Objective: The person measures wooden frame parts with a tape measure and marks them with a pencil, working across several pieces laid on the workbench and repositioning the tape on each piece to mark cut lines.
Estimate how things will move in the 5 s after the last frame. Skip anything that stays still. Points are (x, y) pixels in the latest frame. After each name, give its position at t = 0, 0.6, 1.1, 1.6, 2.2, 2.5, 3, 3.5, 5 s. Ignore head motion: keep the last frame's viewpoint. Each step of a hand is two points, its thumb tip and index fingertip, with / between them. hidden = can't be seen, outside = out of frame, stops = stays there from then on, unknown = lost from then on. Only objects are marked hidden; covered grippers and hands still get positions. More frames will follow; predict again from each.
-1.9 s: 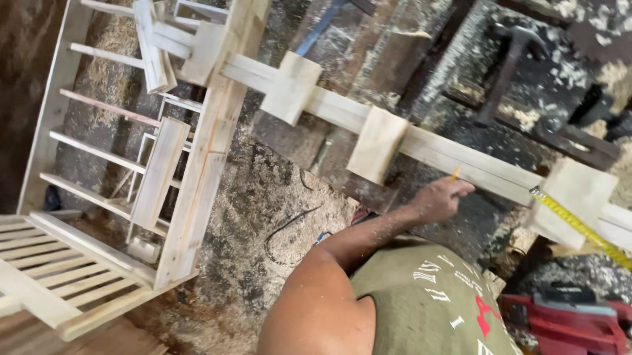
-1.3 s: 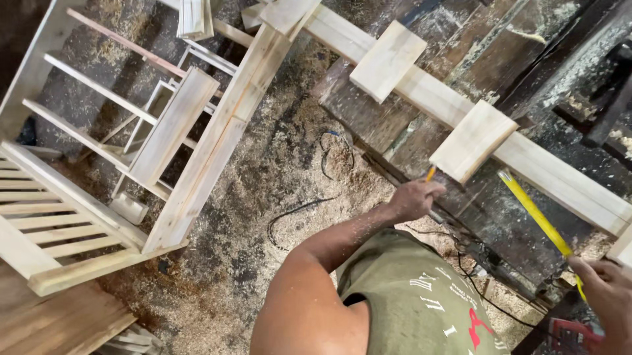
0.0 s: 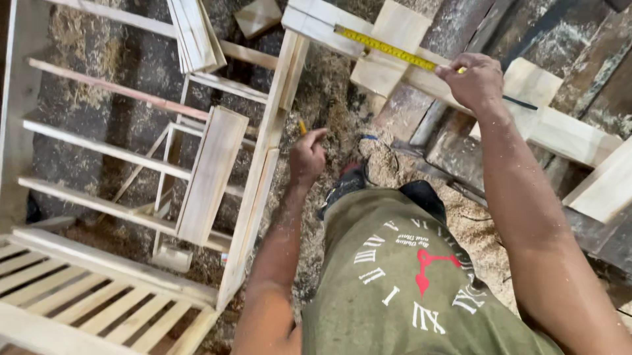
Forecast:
yellow tape measure: (405, 56) (382, 49) (383, 45) (374, 54) (376, 53) (377, 55) (376, 55) (373, 58) (373, 60)
yellow pencil: (303, 129) (312, 138) (304, 116) (331, 58) (328, 58) (335, 89) (351, 95) (354, 102) (357, 104)
short pale wood block: (390, 49) (390, 49) (390, 49) (390, 49) (390, 49) (390, 49) (388, 54) (396, 62) (397, 65)
left hand: (315, 141)/(324, 129) (322, 153)/(330, 146) (323, 122)/(325, 116) (348, 27)/(350, 45) (344, 26)/(343, 46) (362, 72)/(354, 79) (370, 78)/(372, 77) (375, 88)/(376, 86) (378, 88)/(376, 86)
right hand: (438, 70)/(451, 72) (412, 61)/(426, 64) (408, 58)/(425, 60) (403, 67)/(418, 72) (418, 71)/(430, 72) (419, 72)/(432, 75) (417, 71)/(430, 75) (413, 74)/(423, 78) (413, 76)/(427, 78)

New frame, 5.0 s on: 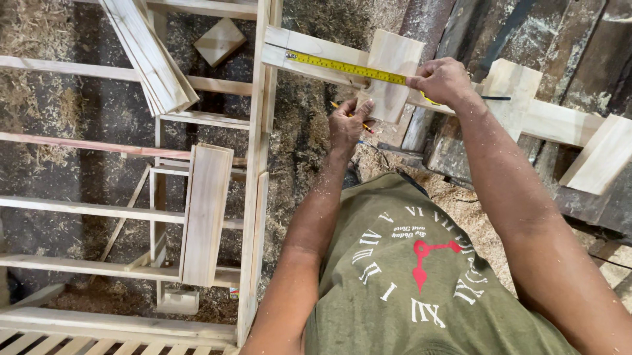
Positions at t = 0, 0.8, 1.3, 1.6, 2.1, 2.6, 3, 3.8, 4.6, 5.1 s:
yellow tape measure: (360, 71) (504, 110) (465, 97) (464, 99) (456, 99) (455, 97) (455, 96) (457, 98) (489, 97) (517, 184)
yellow pencil: (352, 116) (315, 153) (386, 168) (415, 149) (430, 142) (434, 141) (436, 142) (441, 144) (425, 153) (492, 194)
short pale wood block: (510, 99) (510, 99) (510, 99) (510, 99) (506, 111) (508, 113) (508, 113) (513, 115) (507, 117) (507, 117)
left hand: (371, 98)/(367, 95) (326, 135)/(328, 141) (404, 156)/(398, 154) (439, 138)/(427, 134) (452, 130)/(439, 125) (454, 129)/(447, 124) (456, 132)/(449, 127) (462, 134)/(455, 129) (446, 140)/(435, 135) (512, 168)/(503, 176)
right hand: (402, 81)/(415, 81) (548, 127)/(555, 128) (509, 112)/(516, 116) (506, 110)/(511, 113) (497, 109)/(504, 111) (497, 109)/(505, 112) (498, 108)/(511, 110) (500, 109)/(513, 111) (544, 119)/(558, 121) (548, 221)/(555, 213)

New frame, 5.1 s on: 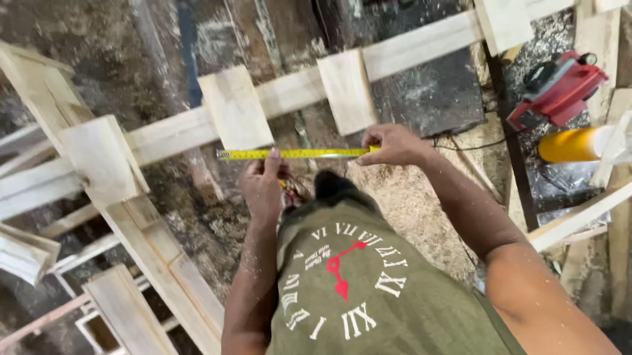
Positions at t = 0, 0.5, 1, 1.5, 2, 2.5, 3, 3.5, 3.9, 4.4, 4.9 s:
yellow tape measure: (304, 154) (356, 90) (333, 74) (330, 73) (331, 73) (331, 73) (341, 68) (449, 50) (424, 55) (420, 60) (444, 64)
yellow pencil: (280, 182) (297, 127) (294, 128) (299, 119) (314, 115) (315, 114) (312, 122) (312, 137) (317, 174) (332, 179) (355, 97)
short pale wood block: (348, 92) (348, 92) (343, 89) (343, 91) (359, 90) (361, 88) (364, 99) (364, 93) (368, 97) stops
left hand: (274, 150)/(281, 158) (298, 103)/(303, 109) (332, 109)/(313, 113) (330, 107)/(320, 110) (345, 106)/(336, 105) (345, 105)/(336, 105) (345, 113)/(333, 112) (328, 117)/(313, 121) (320, 153)/(310, 154) (337, 158)/(325, 159) (375, 82)/(360, 77)
right hand: (363, 162)/(368, 149) (417, 77)/(416, 77) (396, 53)/(396, 47) (396, 51)/(399, 45) (397, 52)/(400, 48) (397, 53)/(400, 48) (424, 45)/(425, 43) (521, 34)/(522, 29) (490, 35)/(490, 30) (479, 36)/(479, 34) (519, 43)/(519, 40)

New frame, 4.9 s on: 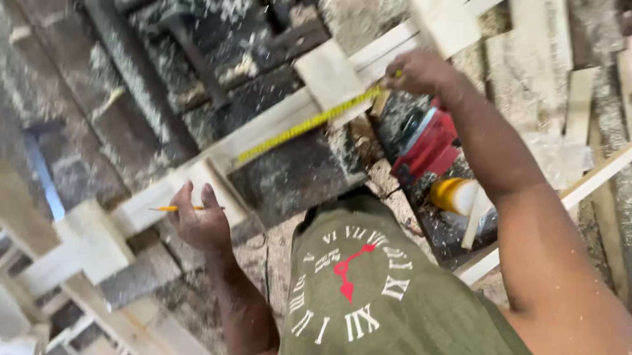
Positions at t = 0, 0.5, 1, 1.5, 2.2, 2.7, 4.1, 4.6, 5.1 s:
yellow tape measure: (318, 119) (401, 109) (461, 31) (463, 20) (456, 24) (483, 1) (473, 15) (409, 57) (402, 58)
yellow pencil: (184, 208) (292, 115) (380, 33) (384, 29) (378, 29) outside (411, 3) (357, 58) (347, 64)
left hand: (206, 185)/(189, 184) (315, 132)/(313, 128) (398, 56)/(392, 63) (408, 51)/(399, 53) (402, 52)/(392, 55) (430, 27)/(423, 29) (421, 37)/(413, 41) (369, 82)/(366, 85) (348, 86)/(351, 91)
right hand: (386, 86)/(391, 79) (477, 86)/(481, 82) outside/(509, 5) outside outside outside unknown

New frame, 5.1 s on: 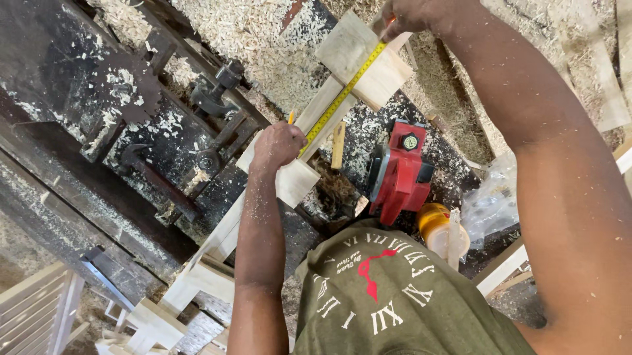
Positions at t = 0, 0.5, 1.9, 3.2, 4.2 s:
yellow tape measure: (346, 91) (342, 92) (343, 91) (304, 137) (277, 164)
yellow pencil: (291, 118) (286, 118) (284, 122) (262, 227) (257, 229)
left hand: (299, 140)/(305, 142) (291, 141)/(299, 141) (293, 143)/(298, 141) (281, 221)/(279, 217) (273, 218)/(271, 214)
right hand: (381, 41)/(378, 26) (368, 45)/(363, 34) (369, 41)/(367, 32) (333, 105)/(340, 95) (303, 131)/(309, 120)

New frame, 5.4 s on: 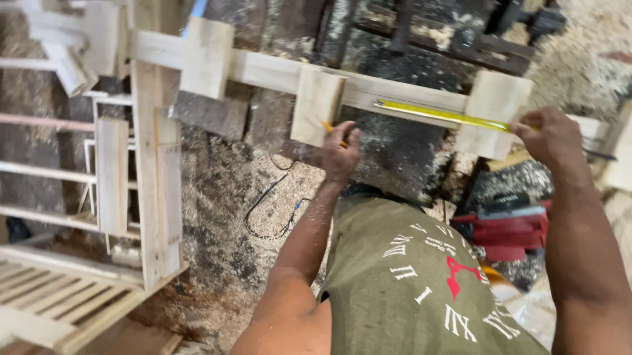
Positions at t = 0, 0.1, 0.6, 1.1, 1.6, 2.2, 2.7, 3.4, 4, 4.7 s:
yellow tape measure: (456, 117) (459, 117) (485, 109) (371, 92) (281, 65) (218, 48) (216, 51) stops
yellow pencil: (334, 133) (338, 132) (310, 122) (269, 187) (212, 158) (195, 100) (209, 98) stops
left hand: (356, 131)/(350, 122) (362, 131)/(356, 123) (331, 125)/(329, 116) (275, 175)/(276, 168) (217, 146)/(220, 141) (206, 86)/(206, 84) (217, 85)/(220, 82) (226, 86)/(229, 81) (227, 88)/(227, 75) (225, 89)/(225, 80)
right hand: (511, 127)/(527, 121) (517, 123)/(533, 119) (532, 134)/(533, 141) (429, 113)/(438, 112) (330, 76)/(341, 71) (260, 52)/(267, 53) (259, 56)/(267, 53) (257, 59)/(263, 59) (255, 58)/(262, 59) (264, 61)/(273, 59)

